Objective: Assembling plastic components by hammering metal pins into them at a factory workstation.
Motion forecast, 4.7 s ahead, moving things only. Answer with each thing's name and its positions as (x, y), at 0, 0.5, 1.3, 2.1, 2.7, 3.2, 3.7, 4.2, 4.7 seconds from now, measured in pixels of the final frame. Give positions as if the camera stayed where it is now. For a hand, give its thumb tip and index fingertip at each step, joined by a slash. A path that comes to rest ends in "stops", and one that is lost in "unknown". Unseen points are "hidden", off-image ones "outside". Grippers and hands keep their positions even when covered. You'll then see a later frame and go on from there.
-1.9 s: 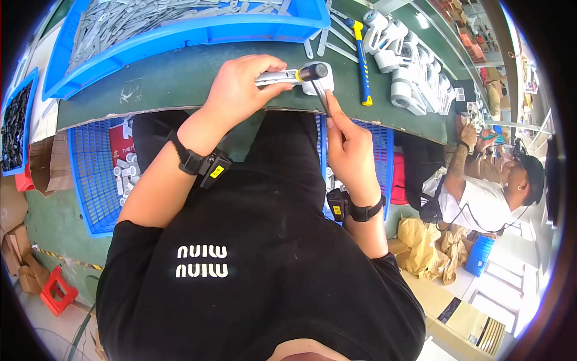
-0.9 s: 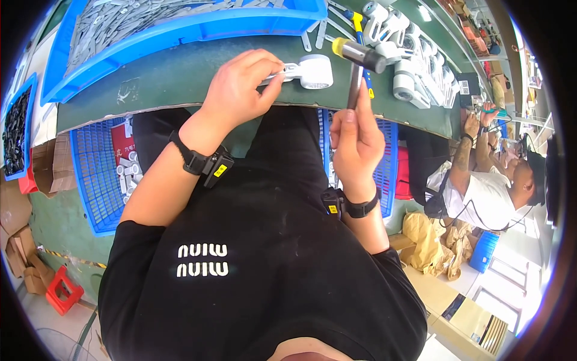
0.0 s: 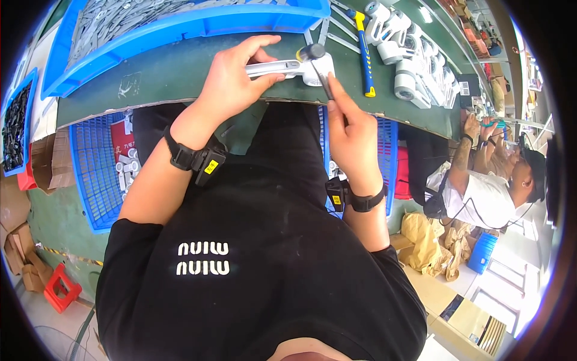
small mallet with yellow and black head: (325, 83) (305, 84) (275, 84) (317, 84) (323, 88) (324, 87) (348, 84) (292, 90) (325, 94)
left hand: (281, 77)/(281, 42) (280, 77)/(271, 41) (270, 75)/(256, 41) (273, 77)/(257, 40) (273, 78)/(266, 65) (272, 77)/(266, 65) (272, 76)/(264, 57) (272, 79)/(264, 56) (273, 78)/(267, 64)
right hand: (333, 104)/(334, 74) (319, 111)/(310, 80) (296, 112)/(282, 78) (312, 115)/(310, 85) (331, 114)/(335, 84) (333, 110)/(335, 81) (325, 108)/(331, 77) (303, 119)/(300, 85) (331, 120)/(333, 92)

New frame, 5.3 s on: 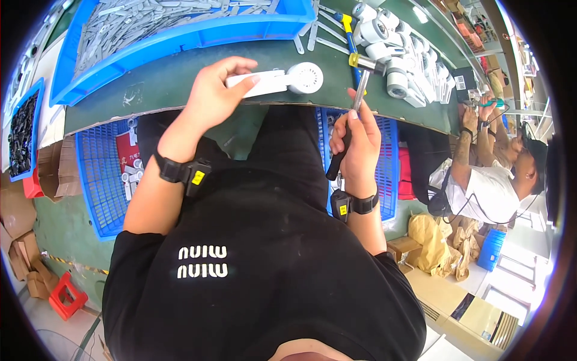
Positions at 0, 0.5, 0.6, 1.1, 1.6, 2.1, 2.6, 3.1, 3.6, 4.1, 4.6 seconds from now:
white handheld fan: (278, 81) (273, 74) (262, 73) (252, 69) (251, 73) (246, 76) stops
small mallet with yellow and black head: (359, 97) (345, 102) (341, 99) (309, 60) (300, 59) (302, 57) (316, 56) (319, 61) (318, 60) (330, 63) (319, 50)
grey plastic strip: hidden hidden hidden hidden hidden hidden hidden hidden hidden (121, 24) (260, 72)
left hand: (256, 79)/(255, 70) (245, 94)/(272, 84) (253, 96)/(275, 78) (266, 120)/(263, 116) (265, 82)/(268, 74) (266, 86)/(265, 78) (238, 39)/(235, 32) (108, 39)/(112, 36) (121, 41)/(115, 38) (126, 28)/(122, 25) (254, 78)/(243, 68)
right hand: (349, 112)/(347, 90) (320, 124)/(326, 106) (303, 129)/(318, 103) (278, 83)/(286, 71) (276, 84)/(281, 74) (279, 86)/(283, 75) (295, 76)/(293, 62) (301, 76)/(297, 63) (302, 75)/(298, 62) (305, 74)/(302, 70) (291, 63)/(285, 65)

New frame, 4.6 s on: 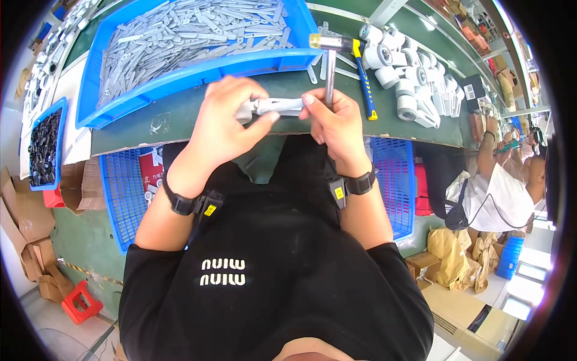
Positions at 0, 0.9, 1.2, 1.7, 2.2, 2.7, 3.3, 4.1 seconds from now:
white handheld fan: (261, 107) (263, 107) (264, 106) (261, 106) (264, 106) (266, 106) (262, 106) (292, 109)
small mallet with yellow and black head: (330, 81) (315, 88) (311, 89) (309, 88) (348, 106) (326, 121) (313, 122) (353, 133)
grey plastic strip: (278, 106) (279, 105) (280, 104) (282, 104) (290, 105) (289, 105) (289, 116) (289, 130)
left hand: (272, 113)/(262, 103) (269, 112)/(266, 104) (271, 113)/(266, 105) (282, 113)/(281, 104) (281, 110)/(279, 108) (282, 111)/(281, 109) (284, 109)/(279, 104) (276, 125)/(292, 121)
right hand: (306, 96)/(300, 97) (300, 100)/(303, 102) (296, 103)/(299, 105) (295, 101)/(298, 105) (343, 125)/(347, 91) (335, 140)/(332, 111) (325, 142)/(322, 114) (348, 150)/(354, 119)

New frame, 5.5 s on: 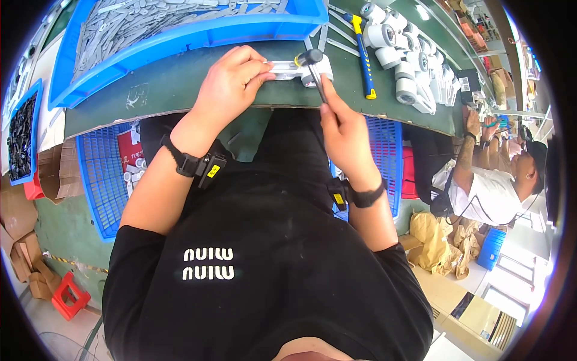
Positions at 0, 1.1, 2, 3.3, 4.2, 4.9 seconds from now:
small mallet with yellow and black head: (319, 85) (319, 88) (302, 84) (331, 87) (328, 84) (381, 83)
left hand: (272, 75)/(270, 68) (273, 74)/(272, 63) (280, 77)/(273, 46) (284, 77)/(277, 70) (282, 79)/(274, 67) (204, 38)/(210, 11)
right hand: (329, 108)/(327, 80) (327, 110)/(332, 78) (317, 109)/(310, 73) (333, 108)/(335, 77) (330, 108)/(335, 73) (368, 111)/(379, 78)

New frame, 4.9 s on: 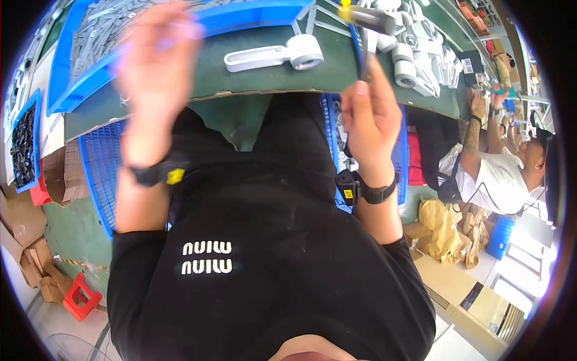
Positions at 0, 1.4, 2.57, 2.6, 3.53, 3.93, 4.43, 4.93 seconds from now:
white handheld fan: (276, 56) (276, 56) (282, 45) (282, 46) (282, 42) (279, 43) (281, 44) (317, 69)
small mallet with yellow and black head: (368, 56) (270, 64) (280, 58) (269, 61) (328, 54) (339, 52) (342, 53) (393, 73)
grey plastic strip: (255, 57) (255, 57) (257, 50) (260, 50) (261, 48) (259, 48) (262, 48) (283, 84)
left hand: (177, 32)/(179, 6) (205, 147)/(197, 135) (247, 64)/(238, 32) (247, 65)/(237, 32) (247, 66)/(248, 52) (244, 65)/(246, 52) (260, 54)/(255, 39) (265, 73)/(286, 45)
right hand: (356, 86)/(366, 51) (278, 84)/(270, 48) (285, 87)/(269, 48) (285, 90)/(266, 54) (324, 82)/(329, 48) (331, 79)/(337, 48) (323, 76)/(336, 45) (327, 95)/(355, 53)

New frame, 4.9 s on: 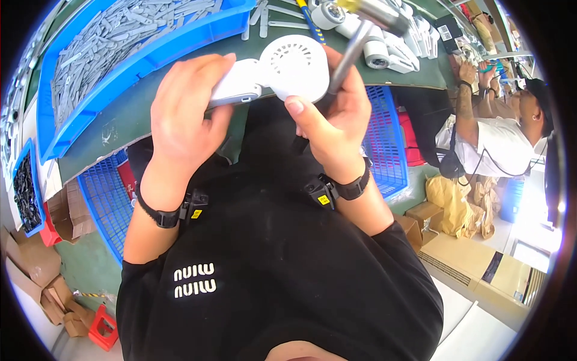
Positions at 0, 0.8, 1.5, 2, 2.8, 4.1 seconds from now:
white handheld fan: (263, 76) (248, 120) (228, 67) (233, 63) (221, 74) (223, 64)
small mallet with yellow and black head: (350, 59) (341, 91) (297, 55) (289, 44) (291, 49) (251, 74)
grey plastic strip: (233, 99) hidden hidden (260, 63) (216, 81) (222, 73)
left hand: (221, 90)/(230, 60) (252, 150)/(246, 103) (244, 59)/(265, 78) (233, 69)/(232, 40) (211, 91)/(218, 70) (223, 81)/(217, 70)
right hand: (281, 99)/(309, 47) (273, 143)/(291, 64) (265, 80)/(276, 65) (268, 74)/(279, 64) (271, 66)/(271, 43) (277, 91)/(263, 55)

